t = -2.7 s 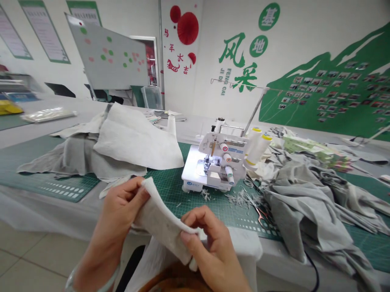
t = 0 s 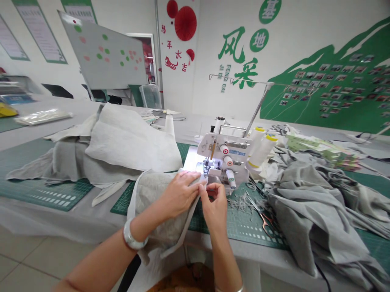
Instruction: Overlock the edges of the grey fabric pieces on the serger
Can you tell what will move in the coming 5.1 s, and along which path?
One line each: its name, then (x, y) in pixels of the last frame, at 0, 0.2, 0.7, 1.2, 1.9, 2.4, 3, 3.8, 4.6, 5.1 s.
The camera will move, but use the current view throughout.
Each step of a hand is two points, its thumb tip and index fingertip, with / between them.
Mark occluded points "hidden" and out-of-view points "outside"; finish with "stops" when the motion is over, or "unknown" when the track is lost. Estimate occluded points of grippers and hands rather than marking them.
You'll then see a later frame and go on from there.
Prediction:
light grey fabric piece: (158, 203) (158, 202) (161, 204) (158, 205) (158, 204) (160, 203) (159, 201) (163, 216) (166, 211) (168, 213)
left hand: (198, 191)/(207, 183) (197, 192)/(208, 183) (202, 192)/(207, 183) (201, 192)/(208, 182) (201, 194)/(209, 183) (202, 194)/(209, 184) (199, 195)/(206, 184) (194, 196)/(204, 186) (204, 135)/(202, 142) (214, 134)/(214, 137)
right hand: (203, 186)/(208, 188) (196, 194)/(204, 197) (193, 212)/(198, 214) (199, 199)/(201, 206) (200, 216)/(192, 217) (212, 200)/(211, 186) (210, 196)/(203, 179) stops

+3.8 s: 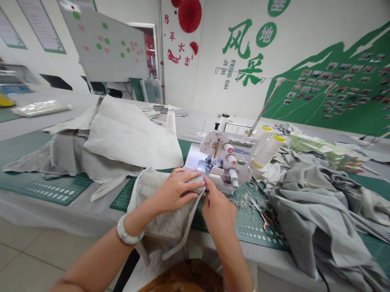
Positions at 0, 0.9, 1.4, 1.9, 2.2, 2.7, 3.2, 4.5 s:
light grey fabric piece: (163, 214) (167, 209) (168, 211) (169, 212) (166, 223) (155, 205) (155, 204) (157, 201)
left hand: (196, 195)/(206, 185) (207, 132)/(205, 140) (218, 132)/(217, 135) unknown
right hand: (211, 196)/(205, 179) (211, 198)/(205, 179) (210, 198)/(205, 179) (210, 198)/(205, 179) (209, 199)/(205, 179) (200, 197)/(206, 191) (201, 198)/(197, 202) (203, 200)/(197, 201)

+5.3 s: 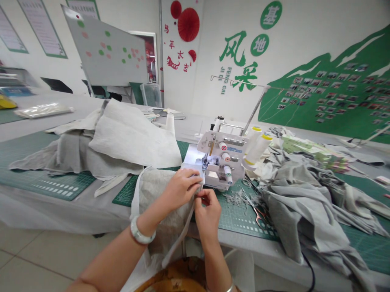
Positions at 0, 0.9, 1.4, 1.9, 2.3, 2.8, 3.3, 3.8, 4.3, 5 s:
light grey fabric piece: (160, 195) (160, 197) (160, 193) (161, 190) (162, 189) (164, 185) (164, 183) (166, 178) (168, 176) (171, 174)
left hand: (199, 185)/(204, 182) (195, 197)/(204, 183) (194, 192)/(204, 182) (190, 192)/(204, 182) (191, 193)/(204, 181) (190, 188)/(205, 180) (190, 189)/(204, 184) (190, 187)/(203, 183) (192, 187)/(204, 184) (188, 187)/(203, 181)
right hand: (199, 197)/(198, 196) (199, 196)/(196, 193) (200, 199)/(194, 193) (203, 199)/(197, 199) (200, 198)/(194, 205) (199, 209)/(193, 216) (196, 216)/(191, 218) (191, 210)/(189, 213) (189, 209)/(185, 213) (181, 213)/(179, 219)

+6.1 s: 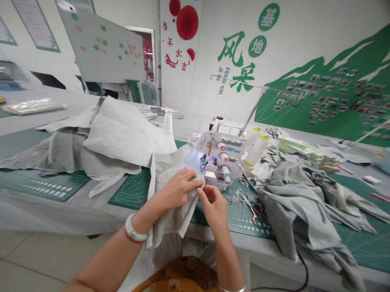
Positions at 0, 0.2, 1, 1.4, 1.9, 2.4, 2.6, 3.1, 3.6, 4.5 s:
light grey fabric piece: (171, 177) (171, 173) (173, 172) (174, 170) (175, 170) (177, 167) (177, 166) (178, 165) (179, 166) (177, 161)
left hand: (186, 187)/(204, 185) (184, 186)/(201, 183) (187, 188)/(204, 182) (185, 188)/(203, 183) (189, 189)/(202, 183) (184, 189)/(201, 182) (181, 190)/(201, 182) (189, 202)/(196, 181) (186, 187)/(192, 182) (188, 183)/(202, 179)
right hand: (201, 191)/(201, 193) (190, 191)/(187, 198) (191, 189)/(188, 194) (196, 195)/(193, 201) (193, 198)/(187, 199) (196, 197)/(193, 191) (197, 194)/(193, 194) (196, 191)/(190, 202) (198, 188)/(191, 200) (201, 183)/(194, 195)

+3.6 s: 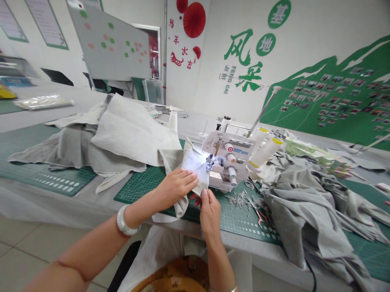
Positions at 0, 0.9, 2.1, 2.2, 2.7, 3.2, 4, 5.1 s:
light grey fabric piece: (185, 165) (183, 161) (181, 161) (181, 161) (186, 169) (187, 170) (188, 168) (190, 194)
left hand: (192, 187)/(198, 182) (194, 183)/(208, 180) (185, 184)/(203, 176) (184, 186)/(204, 178) (198, 144)/(202, 144) (219, 139)/(218, 139) (209, 133)/(210, 137) (203, 182)/(207, 173)
right hand: (204, 189)/(196, 200) (207, 184)/(200, 196) (195, 188)/(194, 175) (194, 189)/(193, 175) (194, 185)/(189, 180) (194, 185)/(189, 181) (194, 184)/(190, 180) (202, 202)/(196, 201)

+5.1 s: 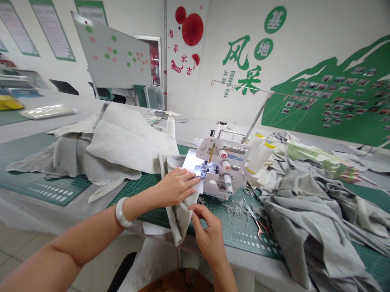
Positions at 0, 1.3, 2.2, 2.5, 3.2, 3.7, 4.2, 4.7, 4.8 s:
light grey fabric piece: (182, 204) (184, 212) (183, 212) (182, 212) (181, 212) (181, 214) (181, 209) (181, 201) (181, 201)
left hand: (196, 191)/(201, 181) (200, 196)/(204, 183) (195, 197)/(201, 185) (191, 201)/(202, 185) (189, 196)/(202, 185) (193, 200)/(201, 176) (194, 196)/(201, 175) (208, 138)/(204, 143) (213, 138)/(210, 143)
right hand: (194, 213)/(187, 212) (197, 211)/(193, 211) (197, 197)/(200, 191) (199, 190)/(200, 182) (195, 190)/(204, 181) (199, 194)/(197, 186) (200, 199)/(197, 186) stops

